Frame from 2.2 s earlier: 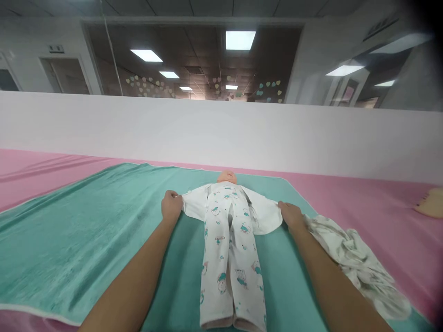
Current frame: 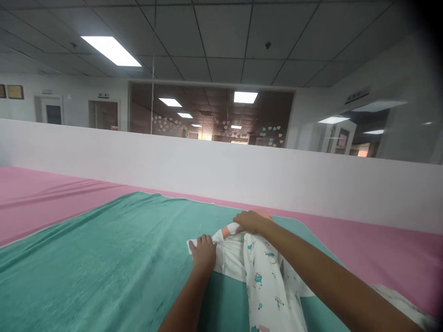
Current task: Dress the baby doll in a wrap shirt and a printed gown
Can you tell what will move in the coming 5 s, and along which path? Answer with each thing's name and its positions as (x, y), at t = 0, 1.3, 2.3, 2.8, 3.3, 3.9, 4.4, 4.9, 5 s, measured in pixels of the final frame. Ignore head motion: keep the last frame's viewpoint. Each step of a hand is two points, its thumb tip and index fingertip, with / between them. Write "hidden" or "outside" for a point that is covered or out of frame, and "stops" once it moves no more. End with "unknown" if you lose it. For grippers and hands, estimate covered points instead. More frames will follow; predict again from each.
baby doll with white cloth body: (263, 242) (256, 238) (251, 233) (245, 235) (247, 234) (262, 243) (251, 227) stops
white wrap shirt with teal print: (234, 256) (223, 257) (285, 263) (282, 267) (282, 269) (282, 271) (298, 264) stops
white baby pants with teal print: (271, 286) (271, 286) (271, 286) (271, 286) (271, 286) (271, 286) (280, 262) (266, 250) (265, 248)
left hand: (213, 243)/(211, 241) (211, 242)/(207, 242) (276, 251)/(276, 235) (277, 253)/(277, 249) (260, 228)/(259, 224) (254, 233)/(251, 229) (230, 250)/(222, 231) (231, 253)/(224, 233) (232, 255)/(225, 234)
right hand: (237, 233)/(238, 227) (283, 252)/(277, 238) (317, 256)/(317, 260) (321, 252)/(321, 255) unknown

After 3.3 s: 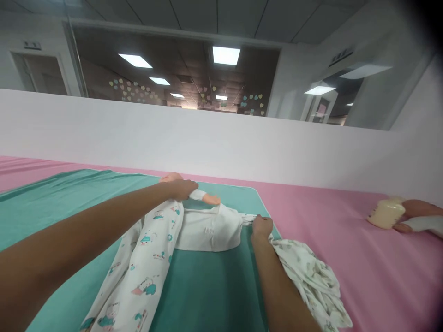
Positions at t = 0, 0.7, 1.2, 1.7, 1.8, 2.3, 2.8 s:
white baby pants with teal print: (142, 263) (142, 263) (144, 231) (139, 226) (140, 226) (136, 240) (131, 262)
left hand: (191, 197)/(193, 193) (174, 202)/(176, 199) (147, 220)/(151, 203) (151, 223)/(156, 205) (151, 225)/(156, 206) (147, 224)/(146, 225) (129, 263)/(142, 232)

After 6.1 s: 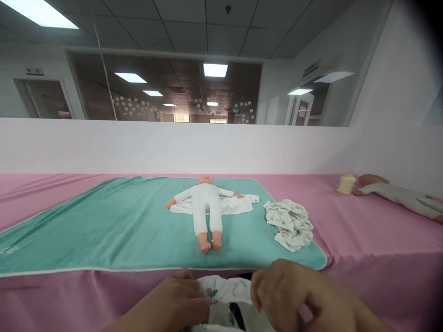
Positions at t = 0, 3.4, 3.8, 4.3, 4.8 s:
baby doll with white cloth body: (206, 198) (133, 193) (136, 192) (140, 192) (140, 192)
white wrap shirt with teal print: (228, 205) (228, 205) (228, 205) (212, 203) (211, 204)
white baby pants with teal print: (227, 302) (172, 227) (173, 232) stops
right hand: outside (141, 186)/(139, 188) (148, 188)/(148, 191) (210, 195)/(210, 191) (229, 190)/(232, 196)

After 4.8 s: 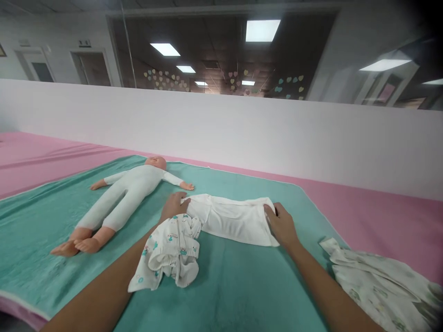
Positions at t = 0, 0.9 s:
white wrap shirt with teal print: (232, 219) (192, 228)
white baby pants with teal print: (172, 251) (207, 224)
right hand: (266, 206)/(269, 216) (235, 213)/(238, 205)

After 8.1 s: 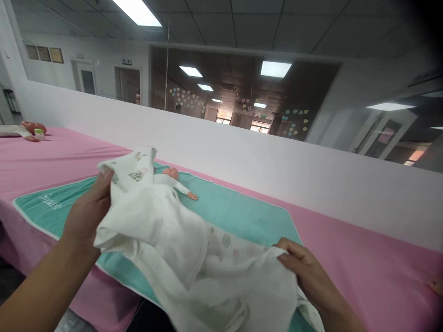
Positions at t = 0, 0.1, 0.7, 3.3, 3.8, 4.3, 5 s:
cream baby top with olive print: (194, 258) (192, 259) (246, 249) (210, 252) (218, 272) (221, 264) (227, 233)
left hand: (115, 169)/(128, 170) (134, 165)/(144, 167) (270, 203)/(271, 188) (201, 213)/(200, 216) (190, 233)/(175, 239) (202, 219)/(198, 221) (216, 222)/(221, 215)
right hand: (278, 249)/(286, 266) (269, 252)/(279, 267) (250, 222)/(249, 220) (261, 239)/(258, 239) (272, 258)/(291, 277) (254, 233)/(262, 246) (241, 230)/(240, 223)

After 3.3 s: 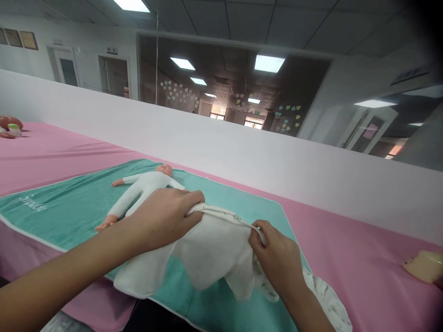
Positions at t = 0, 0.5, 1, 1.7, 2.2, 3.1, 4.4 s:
cream baby top with olive print: (208, 247) (216, 267) (218, 258) (224, 228) (221, 227) (223, 234) (219, 234)
left hand: (199, 210)/(197, 213) (187, 229)/(172, 236) (199, 215)/(195, 218) (212, 218)/(217, 211) (188, 229)/(196, 229) (218, 226)/(219, 219) (194, 209)/(200, 205)
right hand: (257, 233)/(254, 233) (268, 250)/(286, 267) (249, 227)/(258, 238) (237, 224)/(236, 218) (244, 256)/(239, 249) (225, 231)/(229, 224) (225, 228)/(223, 223)

